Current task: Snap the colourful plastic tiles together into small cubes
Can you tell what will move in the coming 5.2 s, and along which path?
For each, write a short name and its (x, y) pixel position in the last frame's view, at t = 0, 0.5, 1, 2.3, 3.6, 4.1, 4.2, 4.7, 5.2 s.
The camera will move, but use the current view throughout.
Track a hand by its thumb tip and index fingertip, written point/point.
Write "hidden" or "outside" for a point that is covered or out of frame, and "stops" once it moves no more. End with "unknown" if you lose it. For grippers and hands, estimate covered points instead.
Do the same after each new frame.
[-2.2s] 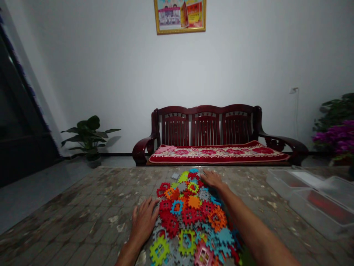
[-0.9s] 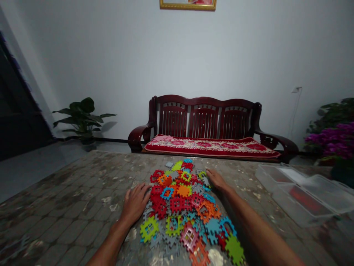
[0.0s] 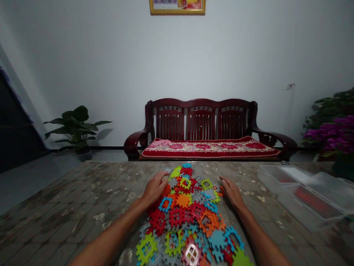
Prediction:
pile of colourful plastic tiles: (187, 216) (189, 208) (190, 215) (188, 222) (189, 219) (189, 219) (189, 219) stops
left hand: (167, 179)/(171, 175) (195, 173)/(194, 168) (200, 179)/(202, 176) (164, 184)/(166, 181) (159, 185)/(160, 182) stops
right hand: (223, 180)/(217, 178) (214, 185)/(211, 180) (215, 185)/(211, 181) (214, 186)/(211, 181) (257, 184)/(255, 178) (222, 184)/(220, 179) (215, 183)/(212, 178) (219, 184)/(214, 180) (222, 220)/(220, 206)

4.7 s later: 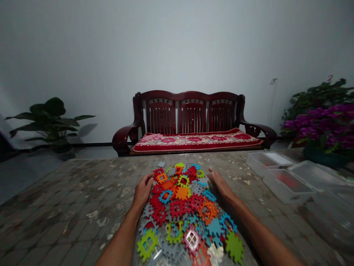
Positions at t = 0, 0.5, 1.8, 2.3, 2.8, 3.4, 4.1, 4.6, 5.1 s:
pile of colourful plastic tiles: (184, 208) (183, 208) (177, 208) (175, 208) (177, 208) (181, 204) (181, 198) (181, 196) (182, 199)
left hand: (152, 178)/(155, 175) (153, 178)/(155, 175) (153, 179)/(156, 176) (153, 179)/(156, 176) (155, 177)/(157, 173) outside/(169, 215) (194, 246)/(191, 213) (202, 220)/(201, 204) (180, 183)/(182, 178)
right hand: (211, 173)/(206, 169) (214, 204)/(212, 192) (213, 212)/(206, 201) (188, 185)/(186, 172) (205, 211)/(207, 188) (203, 202)/(203, 189) (198, 195)/(200, 194) (201, 193)/(201, 195) (184, 169)/(188, 175)

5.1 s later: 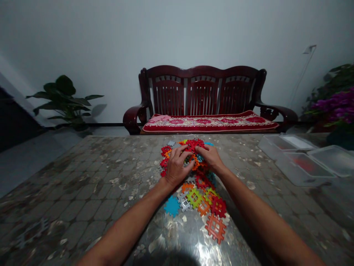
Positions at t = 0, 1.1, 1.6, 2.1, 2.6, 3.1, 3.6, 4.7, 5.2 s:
pile of colourful plastic tiles: (192, 174) (191, 169) (190, 170) (190, 168) (191, 170) (190, 165) (191, 165) (192, 167) (188, 164)
left hand: (191, 160)/(192, 155) (184, 186)/(191, 179) (182, 221)/(185, 194) (191, 206)/(194, 195) (186, 164)/(188, 158) (190, 192)/(196, 187) (194, 190)/(199, 187) (182, 156)/(183, 153) (197, 207)/(202, 189)
right hand: (195, 147)/(198, 153) (211, 206)/(208, 180) (205, 200)/(201, 180) (197, 195)/(190, 179) (190, 158)/(188, 148) (207, 195)/(207, 188) (213, 203)/(208, 192) (213, 178)/(214, 163) (218, 170)/(216, 160)

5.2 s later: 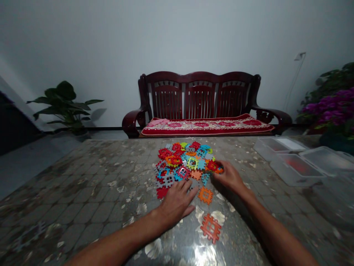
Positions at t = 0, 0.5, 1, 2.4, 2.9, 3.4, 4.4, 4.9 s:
salmon orange window tile: (211, 228) (210, 229) (187, 181) (174, 160) stops
lime green frame tile: hidden hidden hidden hidden hidden (207, 159) (209, 157) (218, 153)
left hand: (194, 209)/(198, 191) (216, 252)/(216, 221) (193, 187)/(189, 173) (164, 160)/(165, 154) (160, 156)/(163, 153) (157, 155)/(160, 154) (159, 157)/(162, 156) (159, 158)/(162, 157)
right hand: (214, 172)/(213, 162) (191, 153)/(193, 143) (207, 196)/(208, 189) (201, 154)/(198, 154) (219, 153)/(214, 154) (216, 156)/(211, 155) (209, 162)/(208, 162) (221, 153)/(220, 157)

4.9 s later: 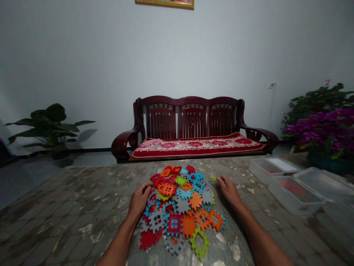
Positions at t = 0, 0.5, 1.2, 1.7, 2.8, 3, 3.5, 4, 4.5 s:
lime green frame tile: (214, 178) (224, 180) (224, 174) (227, 172) (228, 171) stops
blue window tile: hidden hidden hidden hidden (209, 176) (212, 176) (210, 174) (216, 172) (216, 172)
right hand: (218, 178)/(216, 183) (226, 181)/(227, 176) (228, 179)/(224, 174) (228, 176)/(224, 170) (212, 172)/(208, 172) (219, 173)/(216, 168) (211, 177)/(210, 176) (219, 175)/(220, 172) (227, 176)/(223, 172)

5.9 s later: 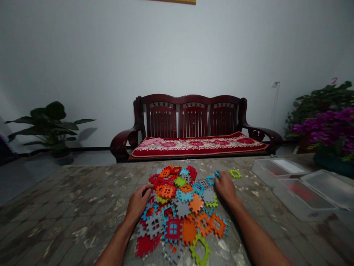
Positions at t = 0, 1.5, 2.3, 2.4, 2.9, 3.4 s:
grey plastic tile: (204, 183) (217, 176) (226, 181) (225, 182) (225, 181) hidden
right hand: (216, 178)/(215, 172) (215, 179)/(211, 178) (226, 182)/(225, 178) (231, 180)/(229, 176) (226, 180)/(222, 174) (216, 179)/(215, 172)

